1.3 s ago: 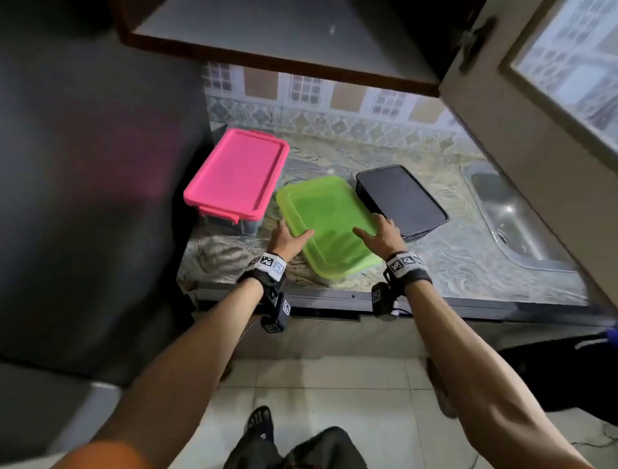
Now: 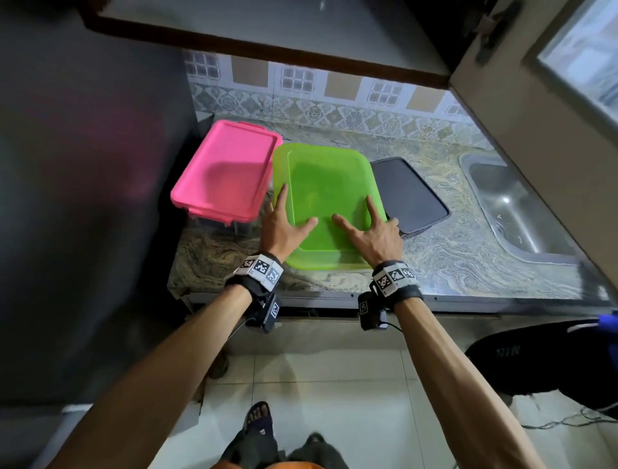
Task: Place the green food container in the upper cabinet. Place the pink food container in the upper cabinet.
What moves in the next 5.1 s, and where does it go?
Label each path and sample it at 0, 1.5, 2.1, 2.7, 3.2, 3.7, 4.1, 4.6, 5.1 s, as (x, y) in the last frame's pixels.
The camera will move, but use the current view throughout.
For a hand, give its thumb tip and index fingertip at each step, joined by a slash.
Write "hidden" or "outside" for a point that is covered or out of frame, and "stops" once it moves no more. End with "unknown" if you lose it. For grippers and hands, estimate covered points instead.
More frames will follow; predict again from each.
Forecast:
green-lidded food container: (326, 204) (339, 8) (342, 5) outside outside outside stops
pink-lidded food container: (229, 174) (229, 174) (229, 174) (229, 174) (229, 174) (229, 174) (231, 169) (238, 175) (257, 220)
left hand: (317, 219)/(284, 187) (315, 8)/outside outside (346, 43)/outside (343, 34)/outside (258, 144)/(241, 119) (210, 180)/(192, 169) (229, 206)/(196, 183) (249, 235)/(216, 221)
right hand: (334, 214)/(369, 196) (397, 12)/outside outside (381, 1)/outside outside (286, 146)/(304, 122) (239, 189)/(260, 180) (254, 197)/(277, 179) (291, 231)/(298, 211)

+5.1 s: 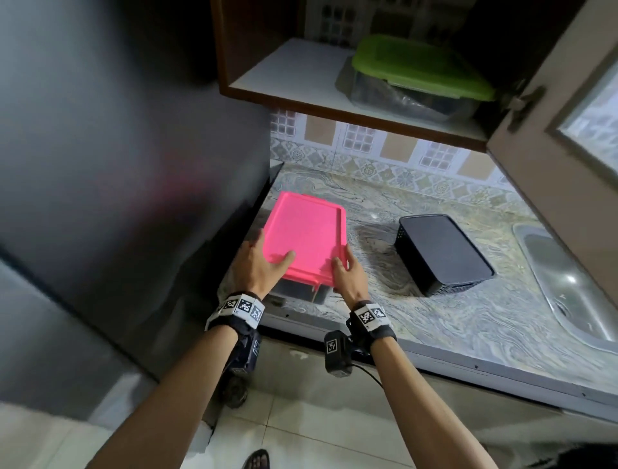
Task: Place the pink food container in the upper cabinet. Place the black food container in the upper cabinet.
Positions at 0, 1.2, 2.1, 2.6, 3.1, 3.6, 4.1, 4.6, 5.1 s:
pink-lidded food container: (304, 242) (296, 122) (302, 34) (304, 31) (307, 23) (303, 50) stops
black food container: (443, 253) (443, 253) (443, 253) (443, 253) (443, 253) (443, 253) (441, 243) (434, 244) (418, 242)
left hand: (295, 251)/(271, 237) (257, 136)/(190, 90) outside/(249, 13) (286, 72)/(263, 16) (286, 62)/(266, 5) (339, 223)/(327, 199) (410, 255)/(389, 240) (429, 263)/(404, 243) (411, 255)/(391, 233)
right hand: (331, 256)/(340, 242) (395, 155)/(416, 106) (317, 73)/(349, 21) (318, 78)/(344, 33) (320, 69)/(349, 22) (359, 213)/(385, 192) (434, 255)/(461, 251) (451, 251)/(482, 251) (427, 251)/(447, 250)

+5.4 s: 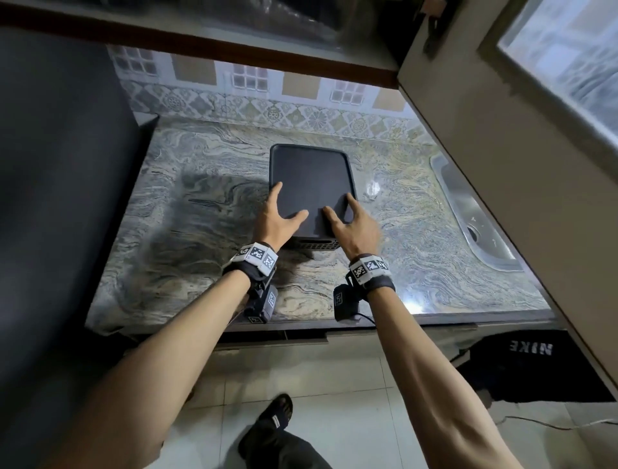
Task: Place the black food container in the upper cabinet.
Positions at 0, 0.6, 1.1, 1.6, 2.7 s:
left hand: (304, 212)/(279, 187) (186, 247)/(124, 191) (2, 271)/outside unknown
right hand: (326, 206)/(347, 195) (250, 228)/(291, 185) (263, 182)/(374, 66) unknown

